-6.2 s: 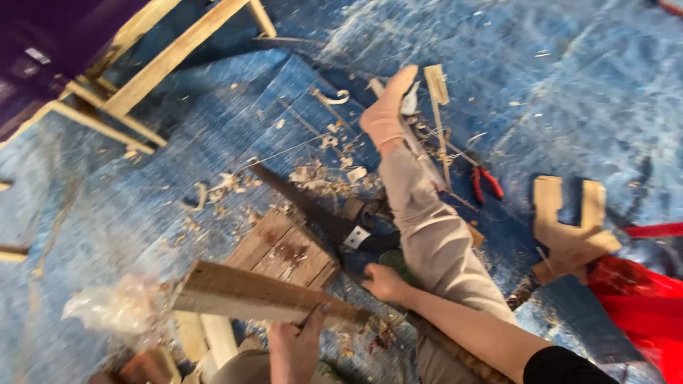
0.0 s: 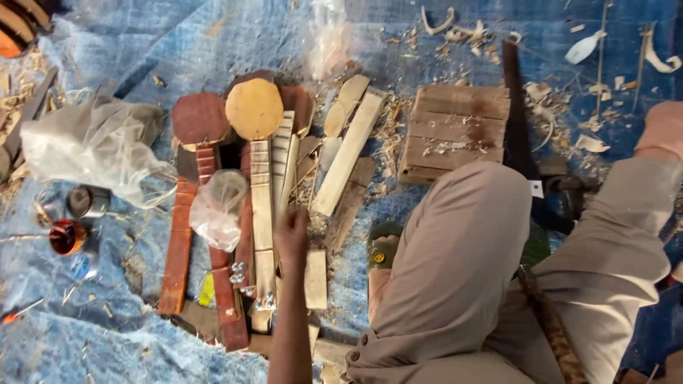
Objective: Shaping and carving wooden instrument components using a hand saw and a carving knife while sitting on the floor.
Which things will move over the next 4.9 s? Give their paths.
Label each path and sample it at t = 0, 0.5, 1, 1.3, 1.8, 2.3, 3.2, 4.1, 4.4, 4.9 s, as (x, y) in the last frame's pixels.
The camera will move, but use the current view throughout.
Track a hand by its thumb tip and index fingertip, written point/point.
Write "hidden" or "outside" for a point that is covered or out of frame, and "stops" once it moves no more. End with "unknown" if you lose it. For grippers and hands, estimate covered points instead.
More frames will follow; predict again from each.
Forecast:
pale flat wooden slat: (348, 153) (356, 147) (351, 142) (346, 155) (403, 88) (467, 86) (468, 99) (462, 104) (449, 96) (454, 99)
long-handled hooked carving knife: (534, 293) (534, 293) (534, 293) (523, 297) (563, 280) (557, 249) (529, 205) (542, 255) (547, 243) (520, 210)
left hand: (301, 210)/(305, 210) (333, 208)/(313, 194) (322, 197)/(311, 188) (300, 187)/(300, 188) (353, 60)/(347, 57) (464, 37)/(470, 24) (445, 60)/(455, 44) (455, 51)/(471, 63) (422, 37)/(443, 41) (428, 54)/(440, 63)
right hand: (656, 229)/(660, 237) outside/(678, 125) (566, 228)/(570, 210) (491, 262)/(507, 232) (541, 267)/(533, 261) (532, 241)/(524, 222) (480, 208)/(471, 184) (526, 224)/(537, 223) (527, 228)/(546, 216) (480, 218)/(484, 210)

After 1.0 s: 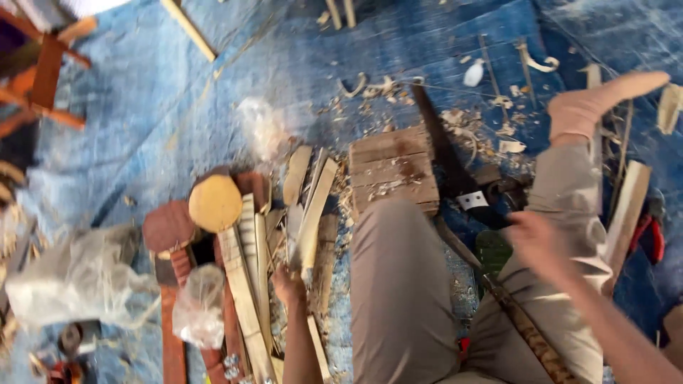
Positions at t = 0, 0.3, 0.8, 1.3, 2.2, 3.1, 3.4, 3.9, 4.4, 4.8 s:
pale flat wooden slat: (312, 210) (307, 225) (316, 168) (372, 149) (373, 161) (364, 169) (355, 163) (366, 161) (366, 158) (386, 163)
long-handled hooked carving knife: (502, 297) (503, 319) (524, 293) (503, 267) (451, 239) (509, 270) (509, 258) (445, 245) (449, 246) (475, 245)
left hand: (299, 269)/(286, 263) (271, 268)/(272, 268) (259, 163)/(252, 163) (344, 120)/(346, 109) (333, 142)/(339, 127) (328, 141)/(346, 144) (305, 134)/(323, 131) (322, 140)/(337, 142) (324, 137)/(338, 126) (333, 133)/(369, 141)
right hand: (516, 239)/(515, 221) (470, 289)/(474, 254) (509, 283)/(502, 279) (488, 261)/(479, 244) (423, 247)/(414, 225) (490, 242)/(501, 237) (491, 246)/(505, 229) (428, 256)/(431, 247) (432, 259)/(436, 254) (461, 259)/(461, 257)

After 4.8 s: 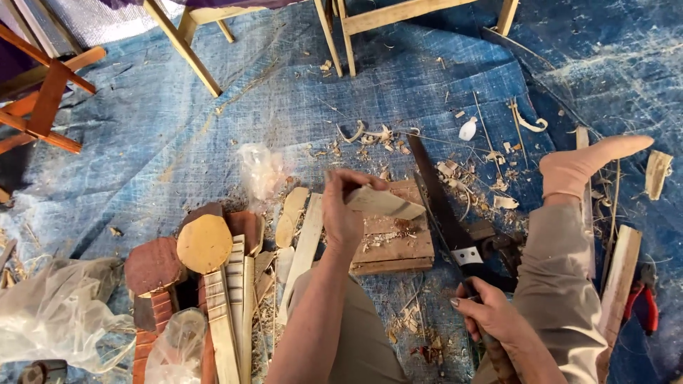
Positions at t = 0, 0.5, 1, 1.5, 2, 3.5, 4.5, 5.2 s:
pale flat wooden slat: (380, 203) (384, 205) (369, 196) (366, 200) (369, 204) (349, 202) (354, 204) (377, 197)
long-handled hooked carving knife: (470, 288) (469, 294) (445, 291) (426, 282) (438, 290) (506, 292) (506, 292) (474, 299)
left hand: (328, 174)/(363, 183) (335, 171)/(373, 186) (328, 177)/(343, 175) (317, 184)/(341, 185) (301, 179)/(325, 185) (291, 172)/(315, 183) (301, 177)/(318, 179) (324, 171)/(341, 182)
right hand: (456, 302)/(456, 299) (454, 302)/(453, 298) (426, 301)/(433, 298) (406, 294)/(414, 290) (423, 305)/(426, 299) (402, 251)/(406, 250) (422, 281)/(425, 276) (460, 302)/(457, 291)

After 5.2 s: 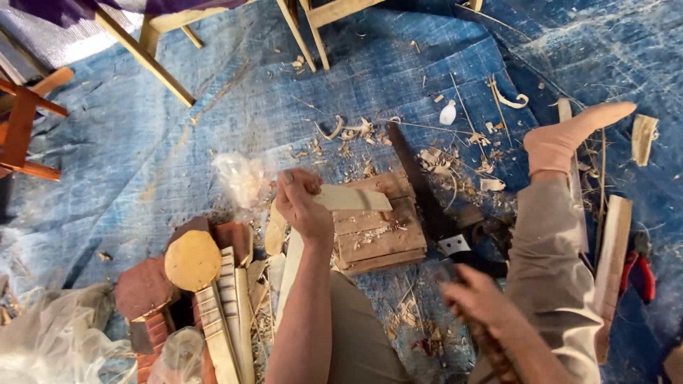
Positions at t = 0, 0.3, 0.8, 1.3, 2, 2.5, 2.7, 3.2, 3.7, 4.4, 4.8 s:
pale flat wooden slat: (347, 198) (348, 195) (331, 210) (388, 247) (462, 169) (458, 170) (441, 178) (441, 176) (444, 168) (453, 169) (469, 170)
long-handled hooked carving knife: (456, 290) (425, 277) (469, 256) outside stops
left hand: (288, 178)/(307, 187) (281, 180)/(303, 189) (257, 185)/(283, 198) (252, 172)/(285, 182) (470, 217)/(461, 193) (453, 203)/(456, 205) (464, 220)/(444, 193) (440, 193)/(449, 181) (459, 215)/(455, 184) (467, 215)/(458, 186) (463, 219)/(459, 200)
right hand: (444, 292)/(440, 281) (406, 294)/(414, 282) (472, 253)/(490, 236) (467, 262)/(448, 268) (473, 255)/(472, 253) (473, 261)/(471, 248) (462, 266)/(464, 250) (467, 266)/(469, 257) (504, 239)/(511, 224) (473, 211)/(480, 202) (479, 206)/(487, 198)

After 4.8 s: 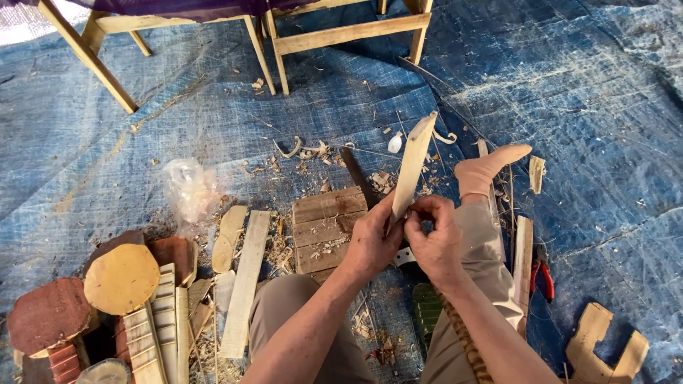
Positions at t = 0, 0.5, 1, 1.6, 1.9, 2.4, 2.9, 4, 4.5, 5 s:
pale flat wooden slat: (408, 179) (370, 177) (371, 209) (389, 207) (372, 197) (345, 213) (330, 213) (323, 187) (336, 193) (330, 200)
long-handled hooked carving knife: (445, 302) (445, 302) (445, 302) (445, 302) (445, 302) (445, 302) (441, 286) (428, 248) (406, 264) (404, 275)
left hand: (405, 219)/(402, 203) (385, 204)/(379, 186) (327, 178)/(331, 180) (376, 194)/(387, 201) (364, 192)/(371, 197) (316, 172)/(323, 169) (301, 175)/(294, 163) (279, 159)/(286, 159) (293, 161)/(295, 165) (292, 167)/(292, 173)
right hand: (416, 211)/(422, 203) (432, 226)/(429, 218) (413, 271)/(415, 259) (417, 264)/(399, 281) (420, 250)/(402, 244) (390, 274)/(388, 247) (427, 297)/(435, 279) (387, 301)/(384, 281) (376, 315)/(372, 300) (373, 323)/(370, 307)

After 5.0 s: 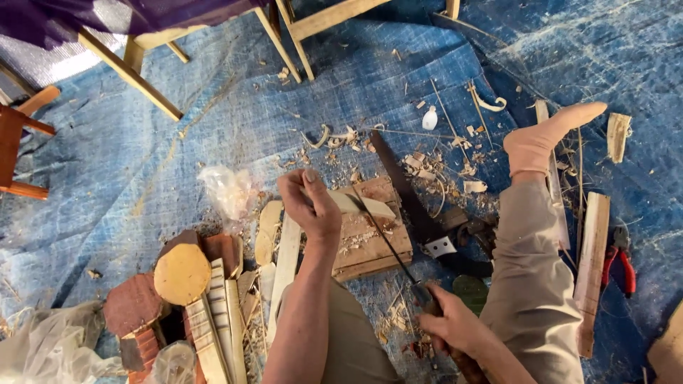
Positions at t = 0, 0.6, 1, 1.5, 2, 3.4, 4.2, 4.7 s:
long-handled hooked carving knife: (427, 299) (425, 299) (430, 299) (427, 309) (431, 302) (416, 312) stops
right hand: (416, 321)/(415, 302) (421, 323)/(418, 301) (427, 311)/(423, 298) (424, 322)/(416, 297) (419, 321)/(419, 307) (412, 326)/(416, 317) stops

